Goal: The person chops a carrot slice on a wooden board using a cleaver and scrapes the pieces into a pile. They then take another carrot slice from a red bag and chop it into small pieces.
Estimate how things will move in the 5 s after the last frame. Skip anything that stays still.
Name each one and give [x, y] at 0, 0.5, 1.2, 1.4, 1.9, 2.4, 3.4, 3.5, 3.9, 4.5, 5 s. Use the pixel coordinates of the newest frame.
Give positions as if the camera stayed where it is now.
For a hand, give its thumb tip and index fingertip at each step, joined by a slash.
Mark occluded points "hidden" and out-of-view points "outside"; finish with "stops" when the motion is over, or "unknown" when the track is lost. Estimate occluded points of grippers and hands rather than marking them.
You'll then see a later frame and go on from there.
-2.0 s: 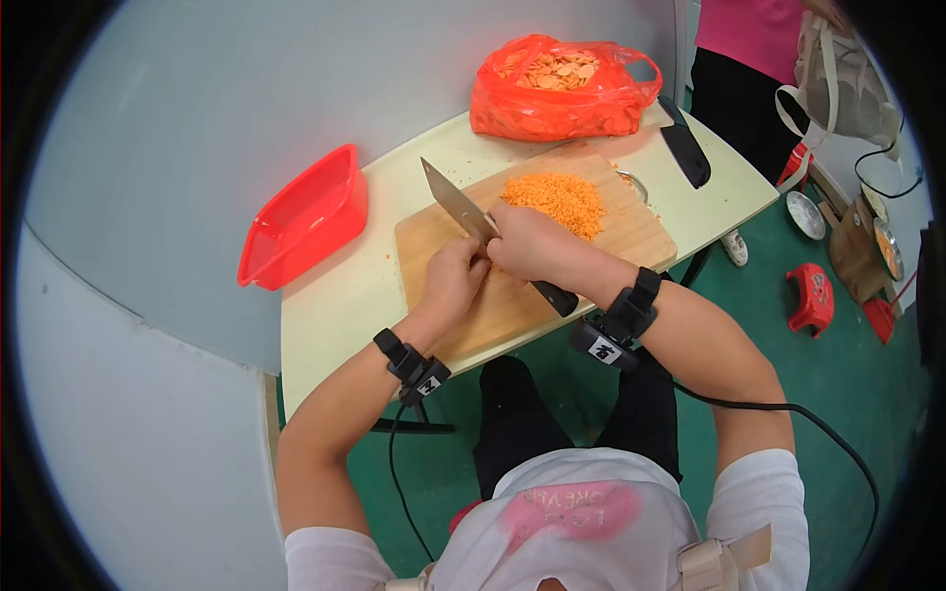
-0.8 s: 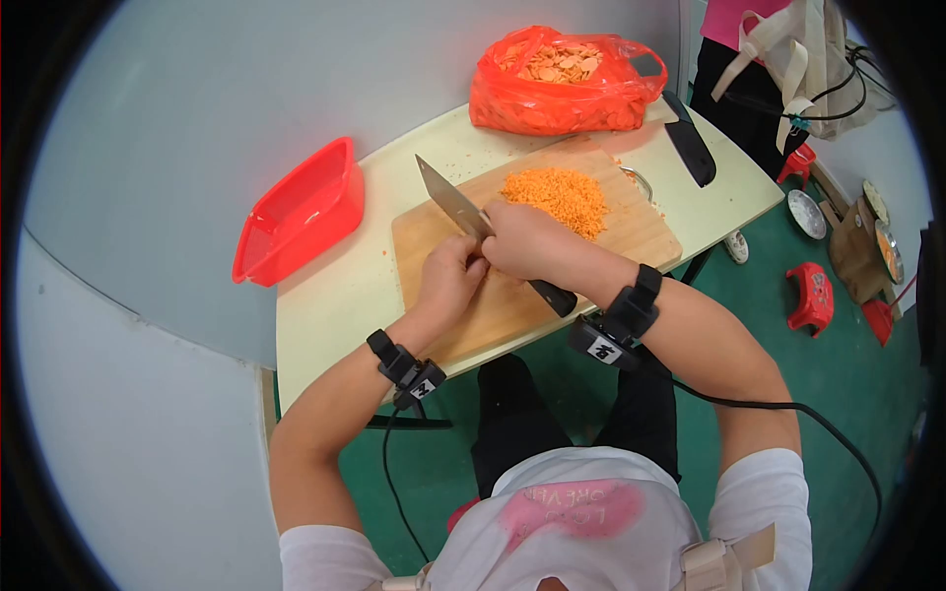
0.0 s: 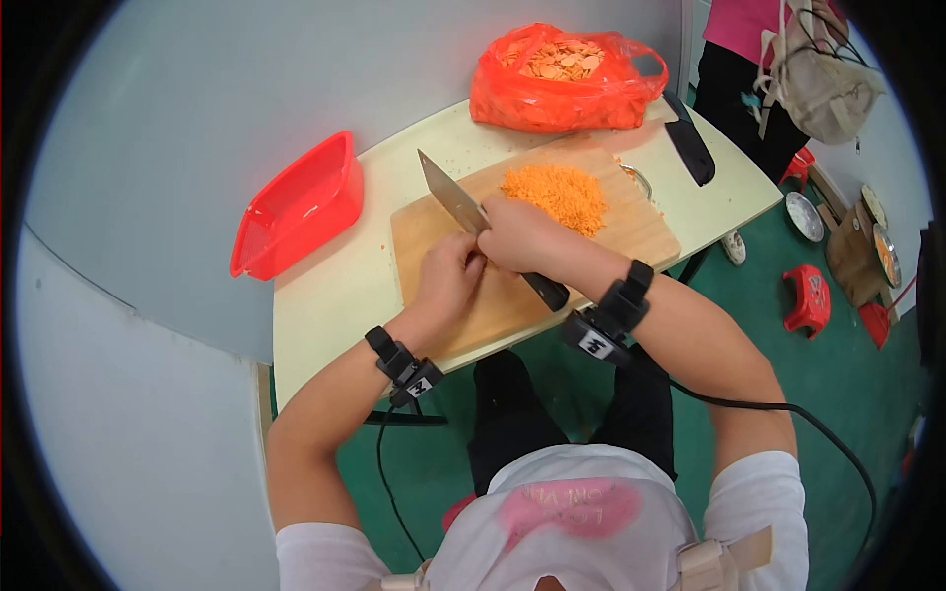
bunch of thin carrot pieces: hidden [494, 258] [487, 260] [489, 259] [486, 260] [482, 262] [469, 273] [472, 271] [473, 266] [491, 234] [491, 234]
left hand: [481, 259]/[481, 248] [479, 261]/[478, 254] [481, 267]/[480, 259] [480, 263]/[481, 256] [479, 264]/[477, 256] [474, 262]/[469, 255] [472, 263]/[470, 256] [474, 262]/[472, 255] [471, 263]/[472, 257] [466, 261]/[463, 254] [468, 269]/[466, 263]

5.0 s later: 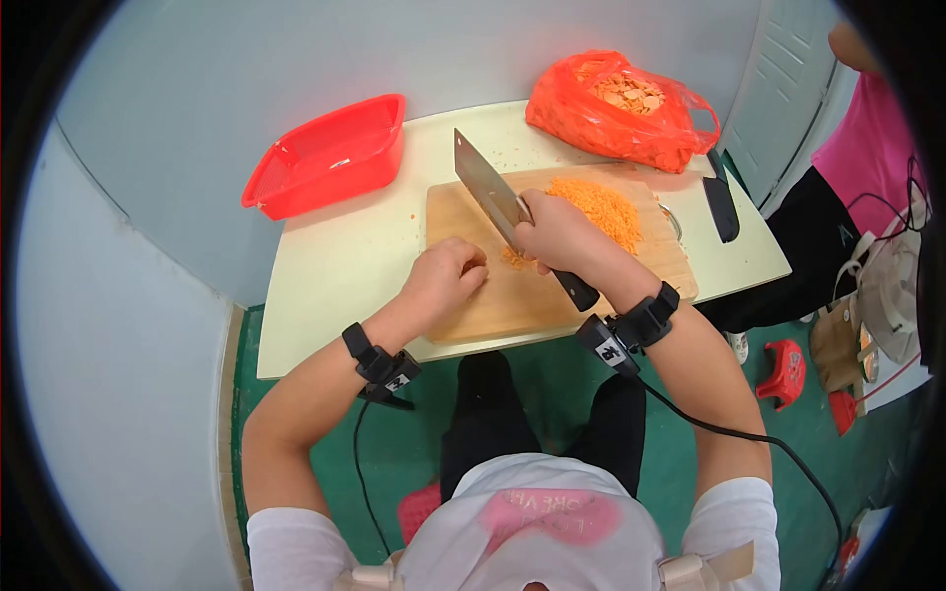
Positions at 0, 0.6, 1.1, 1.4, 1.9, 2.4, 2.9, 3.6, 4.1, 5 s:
steel cleaver with black handle: [503, 205] [522, 206] [543, 200] [530, 208] [573, 201] [537, 223] [569, 204] [496, 226] [507, 253] [507, 253]
bunch of thin carrot pieces: [516, 259] [516, 259] [516, 259] [552, 250] [569, 229] [569, 212] [552, 212] hidden hidden hidden
left hand: [481, 272]/[480, 264] [483, 274]/[478, 266] [485, 273]/[480, 270] [487, 272]/[481, 268] [486, 271]/[480, 268] [488, 274]/[483, 269] [488, 279]/[483, 272] [492, 289]/[487, 267] [491, 283]/[488, 266] [475, 300]/[472, 282]
right hand: [523, 230]/[525, 227] [543, 223]/[541, 221] [565, 220]/[561, 214] [553, 229]/[549, 225] [600, 223]/[595, 218] [582, 255]/[578, 238] [599, 227]/[587, 210] [545, 250]/[545, 240] [522, 377]/[491, 319] [496, 312]/[429, 211]

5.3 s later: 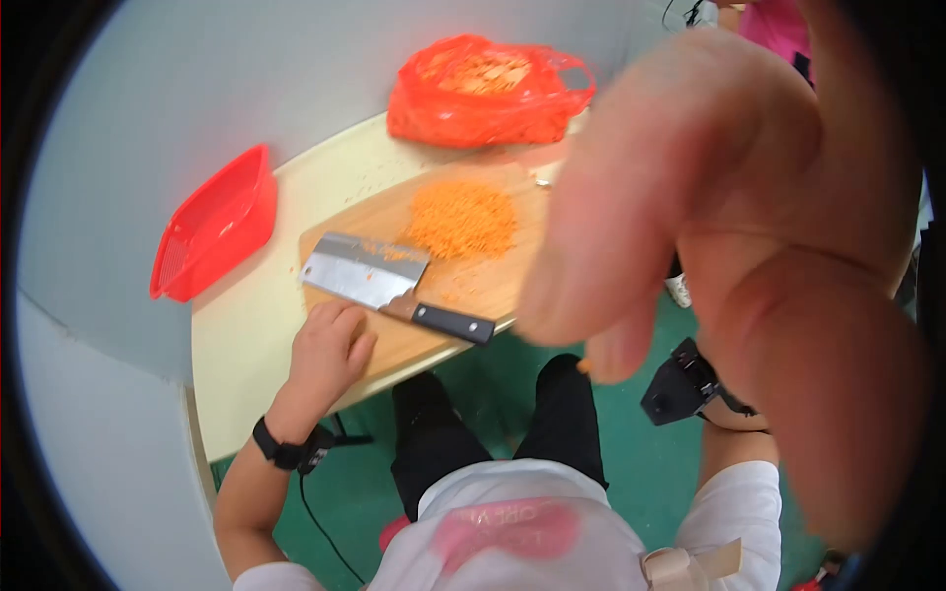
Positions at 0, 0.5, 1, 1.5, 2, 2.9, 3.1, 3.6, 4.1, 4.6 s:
steel cleaver with black handle: [384, 284] [384, 284] [384, 284] [392, 279] [382, 267] [343, 229] [355, 235] [420, 160] [497, 147] [502, 156]
left hand: [367, 338]/[360, 320] [360, 347]/[352, 331] [372, 340]/[365, 321] [387, 338]/[383, 313] [369, 344]/[362, 312] [310, 342]/[312, 330] [303, 353]/[307, 345] [302, 292]/[308, 284] [420, 197]/[416, 182] [357, 267]/[358, 273]
right hand: [497, 329]/[392, 213] [775, 406]/[817, 329] [525, 257]/[473, 84] [429, 338]/[421, 317] [407, 329]/[406, 317] [420, 293]/[415, 278] [430, 297]/[427, 282] [479, 231]/[488, 214] [557, 213]/[553, 195] [558, 215]/[554, 202]

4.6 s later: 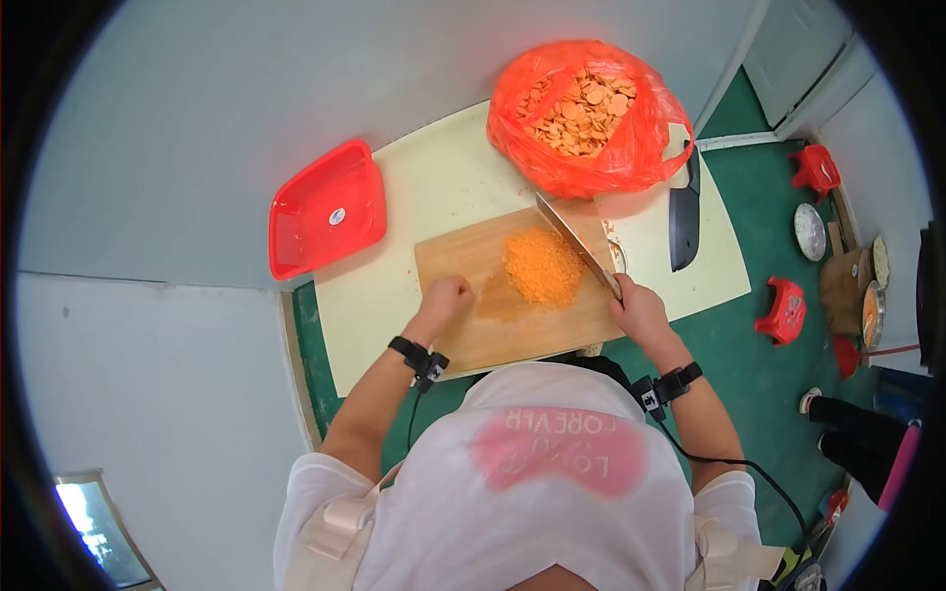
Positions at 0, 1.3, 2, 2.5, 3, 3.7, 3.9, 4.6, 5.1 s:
steel cleaver with black handle: [582, 247] [552, 250] [563, 246] hidden hidden hidden [568, 263] stops
left hand: [468, 295]/[468, 294] [750, 513]/[779, 505] [753, 571]/[772, 551] [740, 570]/[764, 552] [728, 578]/[751, 559] [782, 396]/[807, 385] [682, 279]/[700, 262] [572, 118]/[572, 110] [573, 120]/[579, 112]
right hand: [611, 298]/[614, 279] [587, 330]/[596, 309] [674, 306]/[679, 278] [662, 300]/[659, 270] [663, 311]/[651, 280] [583, 292]/[570, 278] [586, 295]/[580, 279] [596, 294]/[598, 292] [594, 293]/[596, 290]

